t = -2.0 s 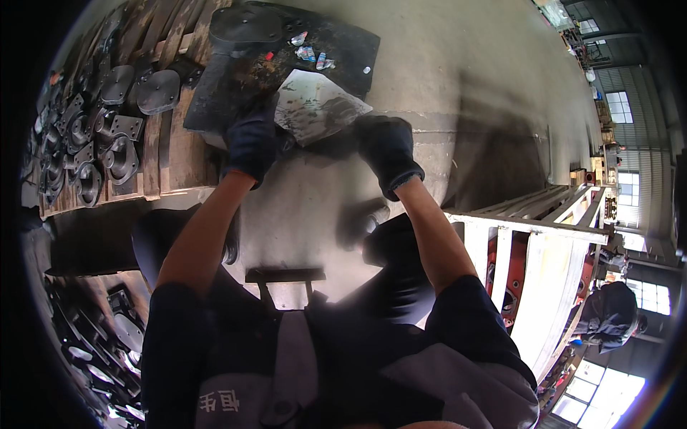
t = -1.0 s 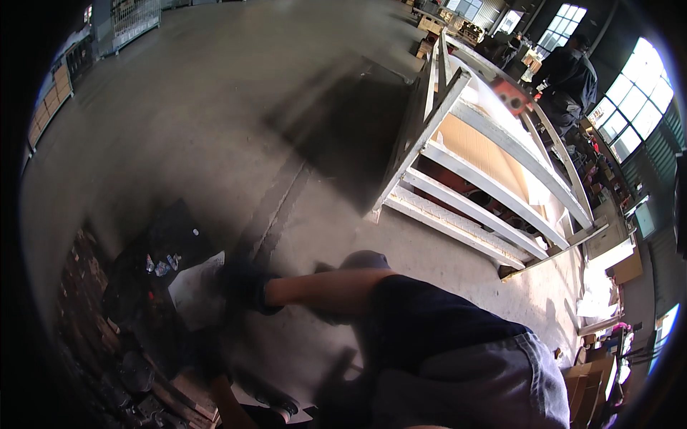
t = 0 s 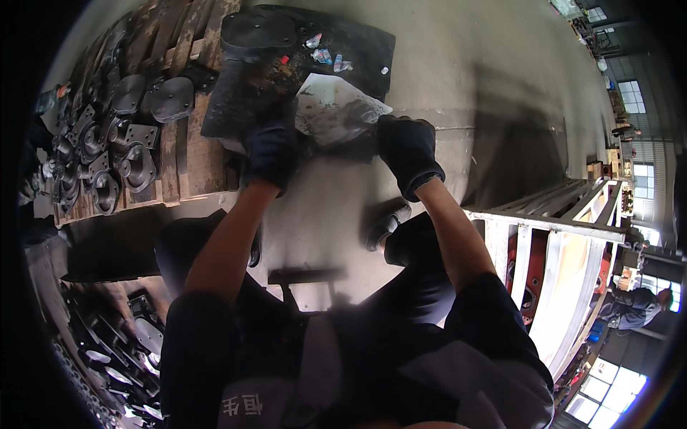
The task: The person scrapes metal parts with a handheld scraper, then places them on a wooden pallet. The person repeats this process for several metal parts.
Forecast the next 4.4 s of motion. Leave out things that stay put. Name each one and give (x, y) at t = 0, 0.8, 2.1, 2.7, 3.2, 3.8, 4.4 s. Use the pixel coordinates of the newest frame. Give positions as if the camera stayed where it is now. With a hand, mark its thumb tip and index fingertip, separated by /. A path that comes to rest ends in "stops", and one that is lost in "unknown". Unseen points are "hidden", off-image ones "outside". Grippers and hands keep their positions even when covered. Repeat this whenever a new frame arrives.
right hand: (378, 133)/(382, 135) (377, 143)/(383, 146) (374, 149)/(372, 143) (372, 146)/(375, 141) (368, 156)/(371, 155) (373, 140)/(377, 142) (374, 146)/(378, 147)

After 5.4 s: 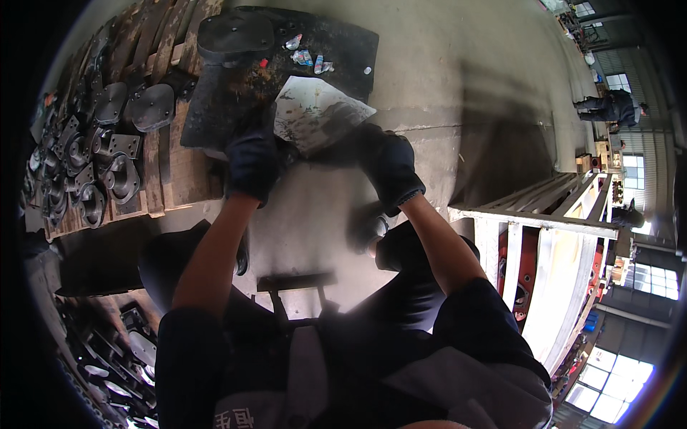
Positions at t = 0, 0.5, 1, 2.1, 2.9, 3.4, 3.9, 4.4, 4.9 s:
handheld scraper: (354, 131) (352, 132) (357, 130) (354, 129) (357, 131) (351, 133) (344, 140) (355, 136) (350, 143)
left hand: (289, 142)/(270, 112) (291, 144)/(270, 104) (289, 148)/(268, 109) (288, 143)/(270, 102) (290, 147)/(269, 107) (292, 148)/(270, 109) (297, 157)/(274, 114) stops
right hand: (359, 142)/(364, 141) (366, 143)/(368, 144) (367, 140)/(370, 138) (359, 148)/(362, 147) (361, 148)/(360, 147) (364, 148)/(365, 152) (352, 158)/(348, 154) (368, 153)/(371, 155) (364, 159)/(361, 165)

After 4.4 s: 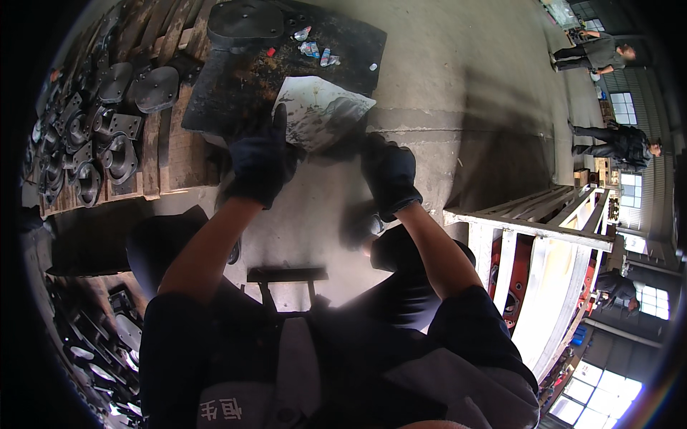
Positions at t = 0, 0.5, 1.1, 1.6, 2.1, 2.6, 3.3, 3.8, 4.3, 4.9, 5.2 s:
stained white sheet: (320, 112) (320, 111) (321, 110) (320, 111) (320, 111) (320, 111) (320, 110) (325, 111) (327, 94) (317, 93) (317, 93)
handheld scraper: (356, 131) (350, 137) (359, 133) (362, 129) (355, 139) (359, 133) (348, 145) (384, 106) (369, 75) (346, 121) (337, 122)
left hand: (296, 148)/(280, 103) (296, 149)/(282, 105) (299, 154)/(289, 107) (299, 150)/(287, 105) (295, 148)/(285, 104) (296, 148)/(285, 104) (297, 147)/(284, 104) (310, 154)/(291, 109) (314, 131)/(295, 93) (244, 129)/(231, 108) (209, 158)/(196, 150)
right hand: (368, 149)/(370, 151) (363, 154)/(361, 159) (368, 148)/(362, 153) (375, 142)/(380, 147) (368, 149)/(367, 156) (373, 150)/(372, 153) (361, 162)/(365, 169) (385, 120)/(379, 118) (369, 94)/(365, 90) (352, 124)/(348, 118) (360, 136)/(362, 136)

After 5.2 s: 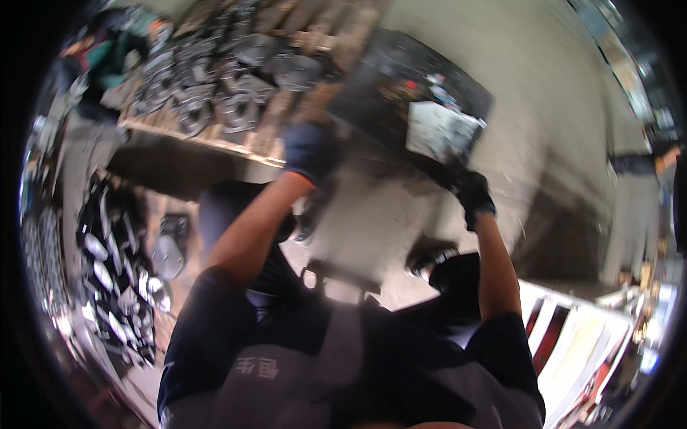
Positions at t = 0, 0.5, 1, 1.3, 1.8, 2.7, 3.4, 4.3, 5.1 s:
dark metal part with oval flange: (395, 56) (395, 56) (395, 56) (409, 58) (370, 56) (360, 60) (355, 68) (362, 91) (358, 81)
small red cap: (411, 85) (411, 85) (411, 85) (411, 85) (411, 85) (411, 85) (428, 92) hidden hidden
left hand: (346, 142)/(337, 131) (334, 168)/(325, 167) (380, 66)/(373, 68) (402, 74)/(399, 46) (359, 55)/(361, 41) (336, 46)/(340, 48) (340, 75)/(343, 57) (346, 58)/(349, 55) (347, 69)/(344, 67)
right hand: (462, 176)/(462, 178) (406, 169)/(402, 163) (380, 219)/(388, 223) (393, 224)/(397, 225) (385, 211)/(395, 217) (408, 107)/(406, 90) (421, 116)/(426, 106) (372, 160)/(366, 152) (460, 170)/(464, 172)

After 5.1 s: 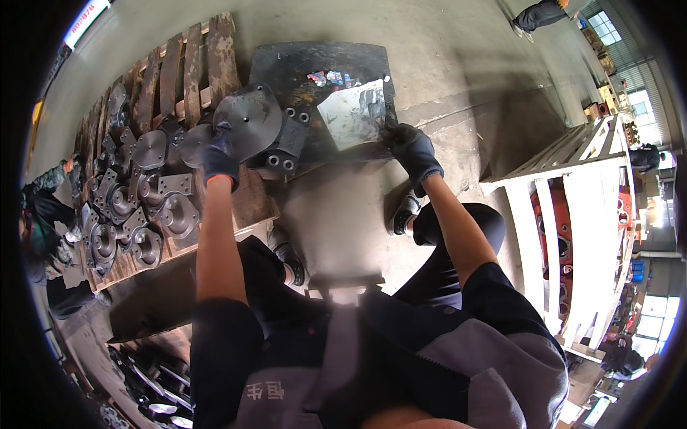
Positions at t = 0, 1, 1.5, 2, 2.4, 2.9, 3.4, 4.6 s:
handheld scraper: (381, 125) (390, 119) (363, 113) (298, 102) (290, 103) (287, 115) (290, 111) (361, 101)
dark metal part with oval flange: (250, 123) (256, 114) (260, 111) (262, 110) (263, 109) (260, 107) stops
left hand: (233, 122)/(229, 120) (229, 101)/(231, 99) (235, 99)/(237, 96) (232, 110)/(232, 96) (237, 108)/(239, 96) (234, 111)/(236, 100) (231, 112)/(235, 98) (231, 117)/(234, 108)
right hand: (389, 135)/(393, 133) (399, 133)/(398, 132) (380, 130)/(372, 118) (320, 112)/(315, 105) (314, 110)/(312, 107) (312, 128)/(306, 120) (308, 120)/(310, 118) (371, 107)/(368, 110)

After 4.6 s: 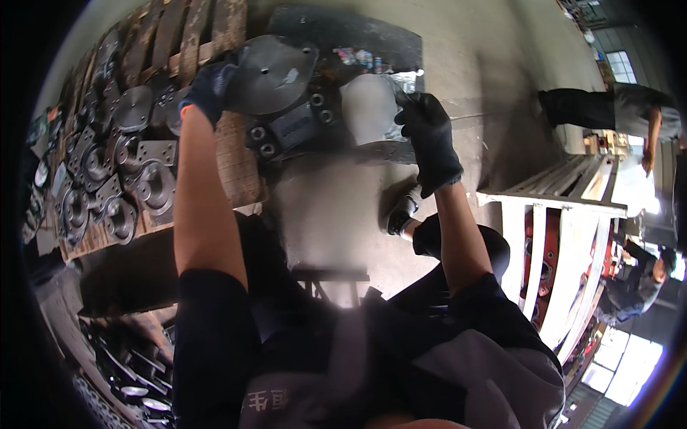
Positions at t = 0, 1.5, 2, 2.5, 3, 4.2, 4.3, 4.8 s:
handheld scraper: (399, 94) (410, 115) (324, 86) (311, 92) (321, 92) (325, 84) (328, 80) (309, 101)
dark metal part with oval flange: (268, 76) (272, 76) (277, 73) stops
left hand: (236, 79)/(241, 68) (236, 65)/(241, 55) (245, 62)/(250, 57) (254, 63)/(257, 56) (244, 74)/(253, 57) (247, 67)/(255, 58) stops
right hand: (409, 104)/(403, 106) (417, 137)/(416, 127) (341, 103)/(341, 92) (328, 105)/(318, 97) (334, 107)/(333, 98) (338, 106)/(339, 95) (340, 102)/(342, 90) (320, 111)/(317, 105)

